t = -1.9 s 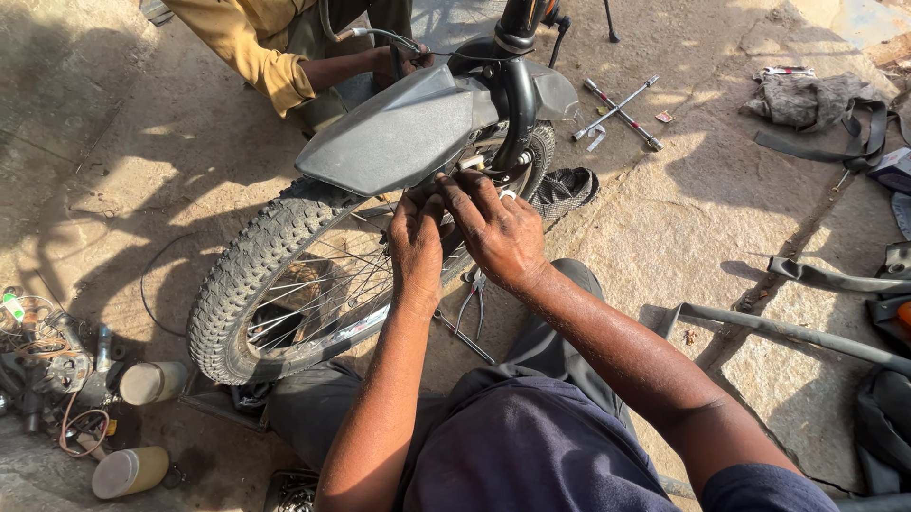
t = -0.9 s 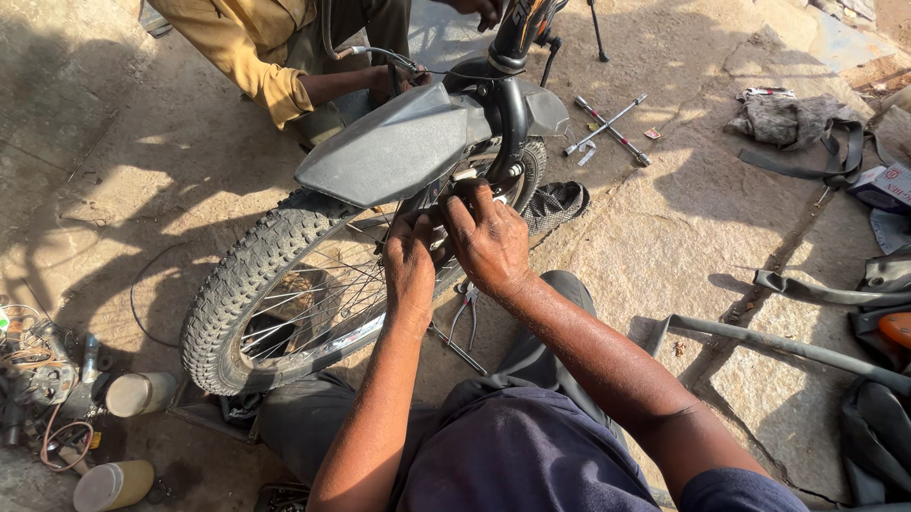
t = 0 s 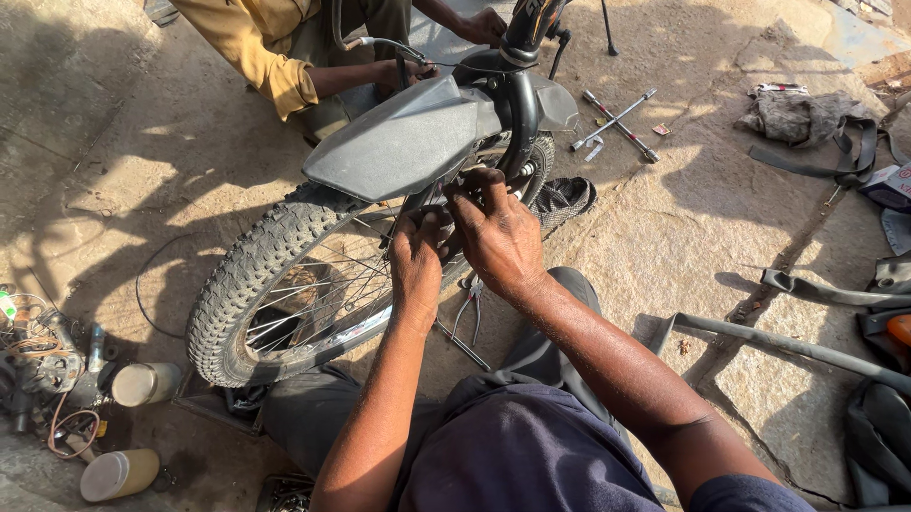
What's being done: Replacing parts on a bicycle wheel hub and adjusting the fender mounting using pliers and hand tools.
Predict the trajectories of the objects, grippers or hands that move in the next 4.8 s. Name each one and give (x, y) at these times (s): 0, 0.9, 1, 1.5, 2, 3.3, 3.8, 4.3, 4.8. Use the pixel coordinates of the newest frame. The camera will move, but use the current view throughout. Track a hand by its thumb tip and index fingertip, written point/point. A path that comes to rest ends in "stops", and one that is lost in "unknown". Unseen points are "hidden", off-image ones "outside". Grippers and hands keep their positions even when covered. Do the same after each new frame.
left hand: (431, 213)/(443, 211) (433, 224)/(446, 228) (432, 226)/(447, 229) (434, 229)/(446, 232) stops

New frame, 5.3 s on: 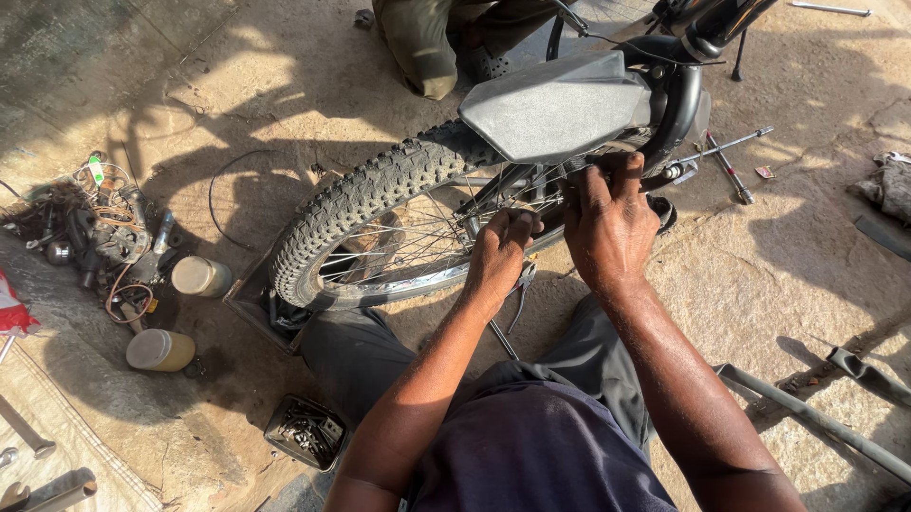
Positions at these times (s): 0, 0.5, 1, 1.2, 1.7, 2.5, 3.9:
black bicycle with grey fender: (606, 132) (608, 130) (603, 129) (606, 128) (630, 142) stops
left hand: (528, 215)/(540, 223) (530, 213)/(540, 223) (530, 214)/(542, 223) (529, 214)/(540, 222) (541, 258)/(534, 254) (537, 215)/(523, 224) (539, 199)/(527, 215)
right hand: (562, 194)/(582, 170) (565, 198)/(587, 171) (564, 189)/(584, 168) (567, 198)/(580, 173) (560, 206)/(555, 211) (560, 195)/(542, 197) (566, 189)/(544, 201)

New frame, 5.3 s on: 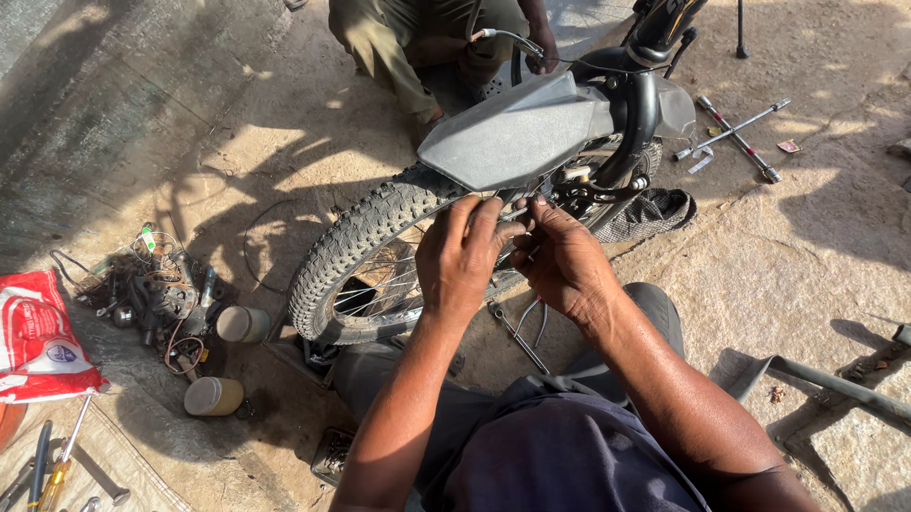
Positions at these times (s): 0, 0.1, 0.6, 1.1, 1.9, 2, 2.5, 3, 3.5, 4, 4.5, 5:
metal pliers with pink-marked handles: (535, 313) (535, 313) (535, 313) (535, 313) (535, 313) (535, 313) (535, 313) (534, 300) (539, 309) (573, 286) (545, 259) (538, 240)
thin silver metal rod: (511, 215) (505, 218) (510, 214) (516, 209) (487, 206) (483, 205) hidden hidden hidden hidden hidden hidden
left hand: (513, 228)/(492, 204) (515, 224)/(487, 221) (515, 215)/(507, 201) (519, 216)/(509, 186) (489, 229)/(479, 213) (485, 246)/(477, 229) (477, 357)/(469, 345) (473, 437)/(466, 425) (470, 424)/(461, 415) (481, 279)/(476, 259) (504, 226)/(498, 193) (507, 223)/(505, 199)
right hand: (542, 197)/(526, 206) (542, 196)/(526, 206) (540, 197)/(528, 205) (545, 199)/(531, 211) (501, 218)/(506, 187) (499, 219)/(500, 190) (508, 286)/(516, 262) (518, 323)/(539, 315) (530, 320)/(530, 328) (590, 332)/(588, 315) (590, 292)/(568, 286) (577, 224)/(587, 255)

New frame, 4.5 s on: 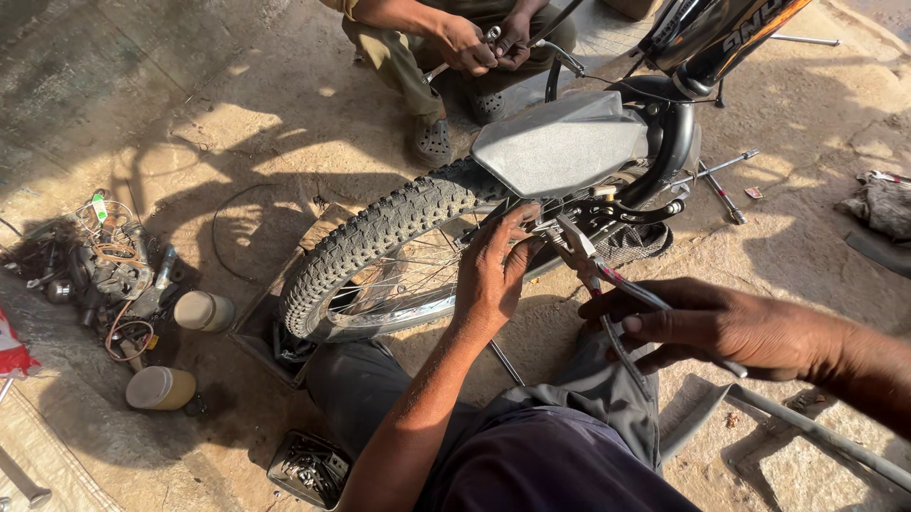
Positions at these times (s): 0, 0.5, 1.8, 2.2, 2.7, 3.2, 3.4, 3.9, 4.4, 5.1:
metal pliers with pink-marked handles: (605, 280) (616, 258) (614, 248) (616, 244) (604, 247) (602, 254) (593, 275) (595, 268) (589, 269) (570, 283)
left hand: (536, 240)/(532, 206) (534, 238)/(534, 214) (538, 238)/(546, 223) (535, 233)/(542, 215) (540, 236)/(544, 218) (536, 225)/(538, 211) (535, 221)/(540, 210) (539, 223)/(542, 206) (536, 222)/(543, 204) (519, 226)/(540, 197)
right hand: (631, 318)/(595, 309) (633, 248)/(627, 280) (639, 196)/(631, 260) (629, 225)/(647, 273) (614, 230)/(643, 270) (623, 260)/(629, 278) (609, 278)/(608, 297) (608, 277)/(625, 300) (624, 303)/(627, 316) (593, 334)/(580, 330)

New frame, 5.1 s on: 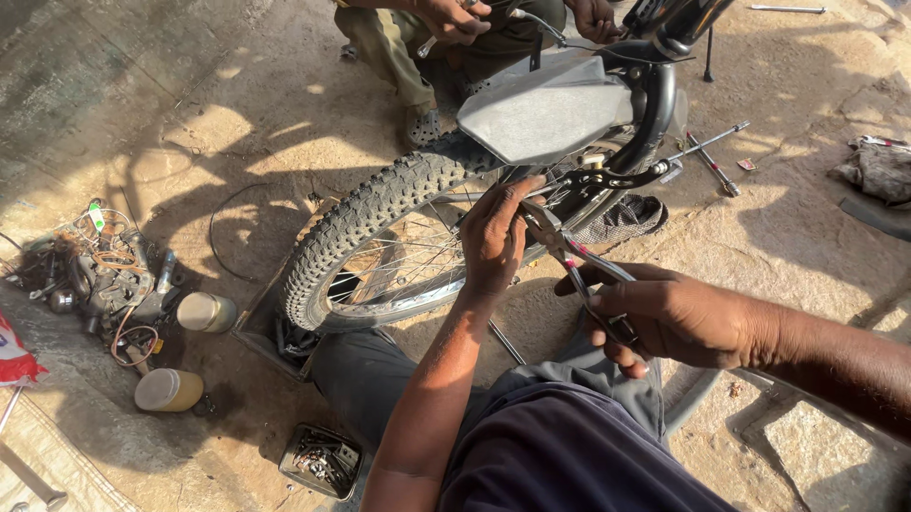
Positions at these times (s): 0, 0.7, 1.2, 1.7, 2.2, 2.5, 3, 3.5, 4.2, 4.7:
metal pliers with pink-marked handles: (572, 257) (559, 337) (548, 346) (540, 341) (533, 344) stops
thin silver metal rod: hidden hidden (547, 215) (555, 209) (522, 200) (550, 250) (368, 197) (372, 208) (347, 217) (352, 207)
black bicycle with grey fender: (592, 132) (592, 132) (592, 132) (592, 132) (592, 132) (585, 156) (589, 157) (576, 163) (578, 162) (592, 160)
left hand: (520, 208)/(539, 178) (538, 214)/(538, 197) (561, 239)/(548, 208) (552, 225)/(544, 208) (510, 219)/(504, 209) (532, 268)/(515, 253) (328, 168)/(328, 160) (331, 186)/(332, 177) (296, 196)/(305, 187) (296, 174)/(309, 171)
right hand: (596, 306)/(583, 306) (550, 331)/(541, 338) (546, 338)/(541, 344) (535, 331)/(536, 340) (555, 299)/(557, 297) (633, 225)/(647, 173) (625, 173)/(630, 165) (617, 181)/(618, 164) (609, 179)/(618, 166) (692, 177)/(681, 136)

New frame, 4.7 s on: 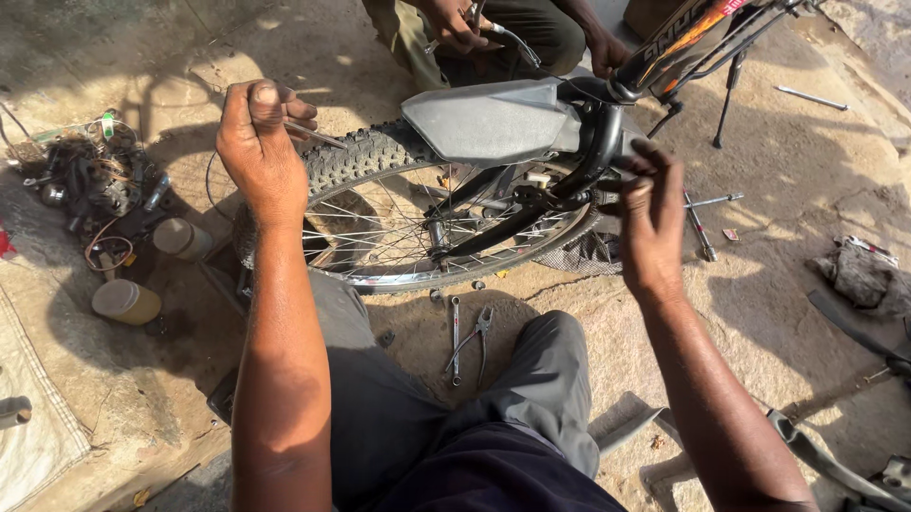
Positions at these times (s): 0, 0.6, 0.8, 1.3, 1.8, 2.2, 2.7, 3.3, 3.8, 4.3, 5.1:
left hand: (262, 86)/(284, 94) (254, 89)/(272, 96) (256, 97)/(273, 104) (258, 101)/(273, 110) (434, 185)/(444, 180) (613, 223)/(588, 169) (609, 206)/(594, 139) (599, 200)/(603, 126) (611, 196)/(597, 142) (597, 196)/(593, 151) (596, 201)/(583, 178)
right hand: (624, 178)/(634, 146) (605, 123)/(621, 111) (592, 133)/(601, 114) (611, 133)/(591, 138) (622, 162)/(605, 171) (607, 173)/(596, 179) (611, 165)/(601, 162) (602, 164)/(593, 166) (623, 134)/(607, 106) (620, 144)/(570, 141) (617, 161)/(570, 152)

